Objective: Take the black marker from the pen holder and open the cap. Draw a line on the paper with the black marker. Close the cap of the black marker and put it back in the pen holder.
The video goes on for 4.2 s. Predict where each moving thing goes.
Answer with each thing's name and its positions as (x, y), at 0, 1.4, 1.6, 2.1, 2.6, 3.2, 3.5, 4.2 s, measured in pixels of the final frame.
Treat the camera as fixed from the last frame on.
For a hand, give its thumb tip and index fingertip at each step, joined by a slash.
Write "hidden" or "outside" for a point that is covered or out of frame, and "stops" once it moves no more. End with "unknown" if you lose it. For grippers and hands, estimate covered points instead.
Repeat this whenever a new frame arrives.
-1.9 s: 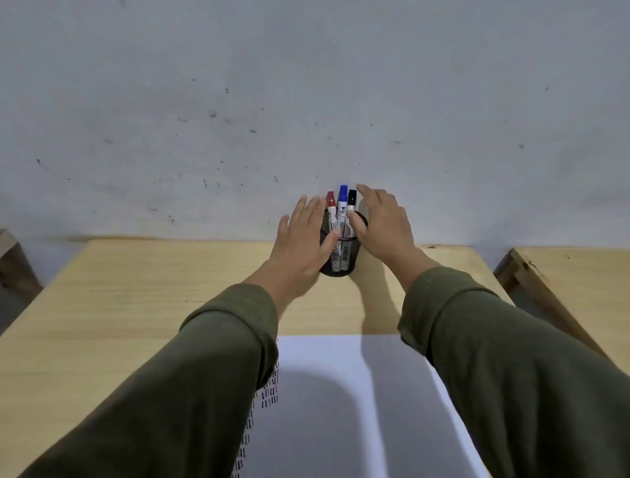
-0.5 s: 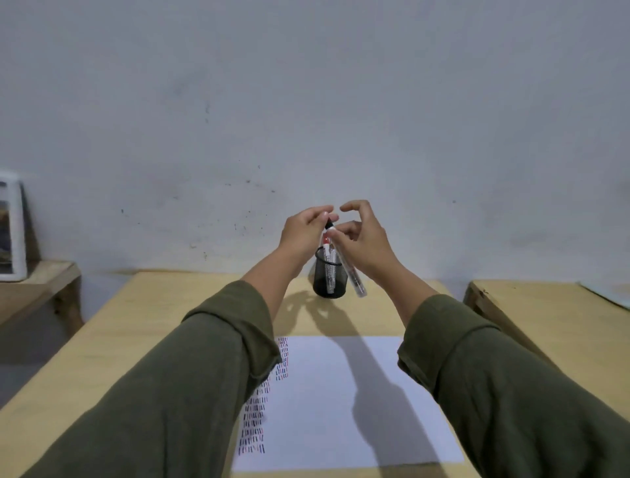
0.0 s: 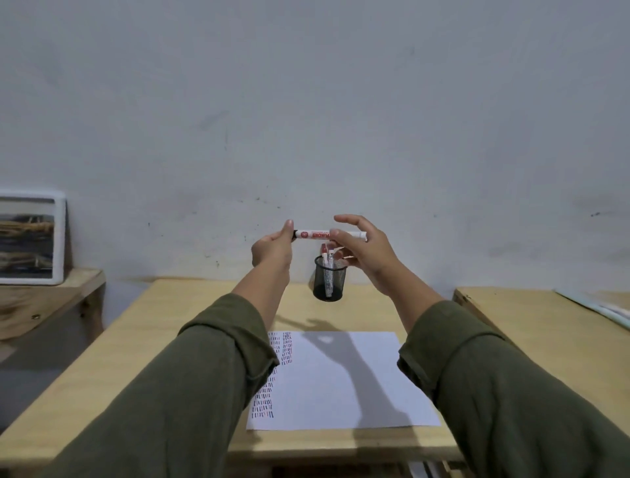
black marker: (323, 235) (328, 292) (320, 318) (314, 346) (315, 353) (314, 355) (317, 354) (330, 288)
black marker cap: (293, 235) hidden hidden (252, 346) (252, 346) (252, 346) (248, 350) (287, 289)
left hand: (290, 221)/(293, 234) (260, 302)/(259, 302) (258, 330)/(258, 332) (269, 360)/(248, 335) (270, 365)/(244, 333) (271, 365)/(246, 335) (257, 350)/(252, 331) (281, 284)/(283, 286)
right hand: (330, 232)/(332, 220) (315, 283)/(311, 285) (305, 319)/(301, 314) (297, 350)/(292, 346) (301, 354)/(295, 353) (299, 355)/(294, 356) (301, 352)/(297, 350) (314, 286)/(308, 283)

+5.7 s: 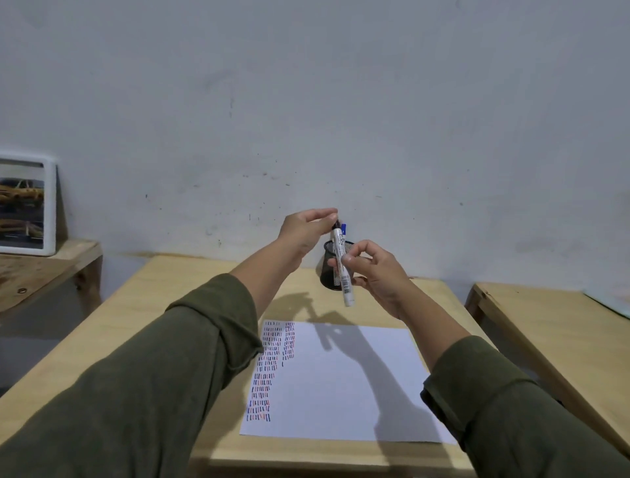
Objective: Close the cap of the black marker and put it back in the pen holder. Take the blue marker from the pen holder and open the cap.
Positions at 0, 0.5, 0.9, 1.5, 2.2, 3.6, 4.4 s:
black marker: (342, 261) (368, 214) (357, 231) (348, 251) stops
blue marker: (344, 237) (344, 237) (344, 237) (344, 237) (341, 249) (331, 241) (351, 251)
black marker cap: (336, 224) (379, 189) (363, 211) (352, 232) stops
blue marker cap: (344, 229) (344, 229) (344, 229) (344, 229) (342, 230) (307, 228) (307, 236)
left hand: (337, 216)/(338, 212) (344, 236)/(329, 223) (340, 245)/(331, 234) (341, 247)/(332, 236) (341, 248)/(332, 237) (303, 217)/(306, 220) (302, 233)/(314, 231)
right hand: (343, 257)/(351, 257) (368, 215)/(382, 178) (356, 235)/(361, 204) (347, 245)/(347, 226) (342, 238)/(343, 223) (348, 254)/(347, 236) (341, 233)/(326, 238)

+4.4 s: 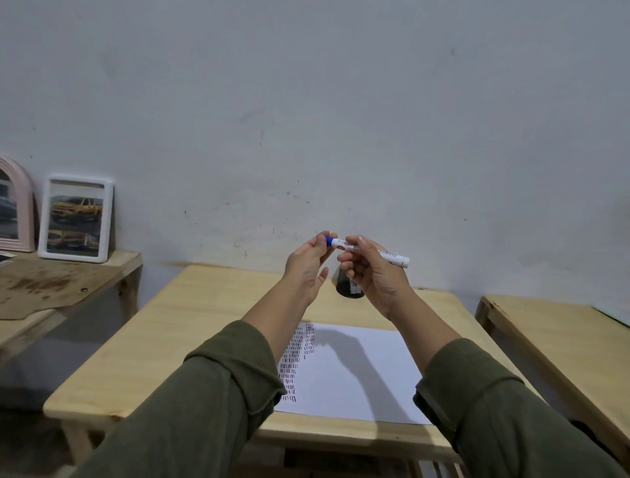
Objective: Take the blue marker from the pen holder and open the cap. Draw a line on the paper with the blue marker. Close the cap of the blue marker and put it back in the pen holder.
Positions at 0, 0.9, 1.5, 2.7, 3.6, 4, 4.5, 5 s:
blue marker: (366, 251) (349, 325) (346, 343) (343, 349) (354, 313) (364, 282) (370, 275) (349, 273)
blue marker cap: (329, 240) (278, 329) (280, 339) (280, 339) (296, 304) (320, 276) (333, 271) (323, 252)
left hand: (324, 239)/(335, 237) (281, 329)/(283, 330) (290, 354)/(261, 331) (292, 356)/(260, 331) (289, 297)/(293, 293) (315, 270)/(317, 271) (332, 265)/(331, 268) (321, 247)/(324, 245)
right hand: (357, 237)/(345, 241) (328, 326)/(325, 323) (324, 342)/(320, 340) (323, 349)/(317, 352) (337, 310)/(328, 306) (346, 276)/(338, 275) (351, 270)/(340, 269) (364, 258)/(342, 261)

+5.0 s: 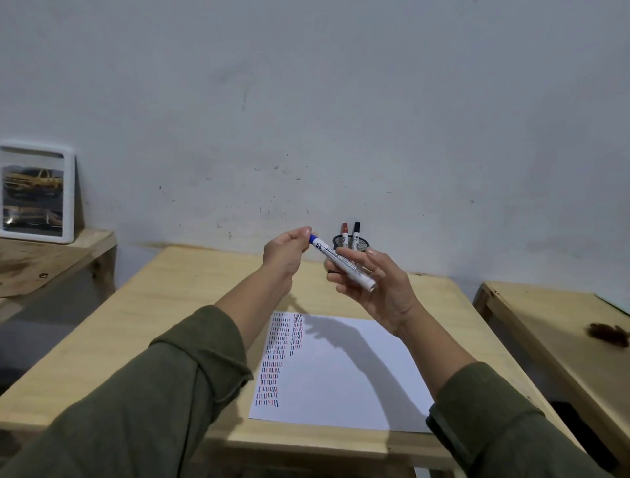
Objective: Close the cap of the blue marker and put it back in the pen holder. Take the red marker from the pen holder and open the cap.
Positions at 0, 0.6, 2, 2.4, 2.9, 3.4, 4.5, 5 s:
blue marker: (342, 262) (375, 207) (348, 245) stops
red marker: (345, 242) (345, 242) (344, 248) (344, 247) (352, 210) (362, 255) (343, 257) (334, 272)
blue marker cap: (312, 239) (387, 186) (349, 228) stops
red marker cap: (345, 228) (345, 228) (344, 227) (344, 227) (364, 191) (336, 227) (305, 246) (280, 257)
left hand: (310, 232)/(315, 229) (347, 233)/(332, 221) (345, 244)/(335, 233) (345, 244)/(334, 233) (338, 218)/(331, 212) (335, 214)/(339, 212) (300, 239)/(307, 237) (279, 243)/(279, 249)
right hand: (360, 249)/(334, 250) (372, 211)/(392, 172) (348, 233)/(342, 222) (345, 230)/(344, 221) (360, 200)/(372, 184) (343, 230)/(347, 222) (335, 249)/(322, 249) (325, 264)/(318, 251)

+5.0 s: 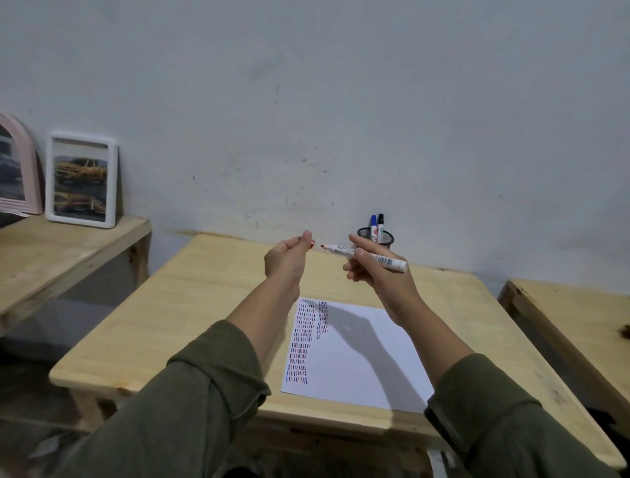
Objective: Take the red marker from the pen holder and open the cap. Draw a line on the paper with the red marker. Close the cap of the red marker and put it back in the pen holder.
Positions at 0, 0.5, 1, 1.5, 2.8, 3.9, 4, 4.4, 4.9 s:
red marker: (365, 257) (364, 315) (362, 326) (360, 327) (380, 270) (380, 261) (381, 255) (396, 210) (372, 228)
red marker cap: (311, 243) (299, 283) (287, 319) (288, 319) (328, 264) (356, 229) (370, 218) (406, 184) (375, 206)
left hand: (311, 230)/(310, 236) (297, 312)/(293, 311) (304, 321)/(293, 313) (305, 321)/(293, 312) (324, 259)/(329, 255) (354, 224)/(355, 217) (370, 212)/(368, 208) (374, 225)/(362, 214) (369, 237)/(361, 226)
right hand: (356, 251)/(349, 238) (345, 307)/(341, 307) (342, 325)/(339, 327) (340, 325)/(336, 328) (361, 265)/(350, 261) (385, 249)/(377, 254) (380, 252)/(387, 249) (394, 214)/(407, 171) (372, 230)/(371, 200)

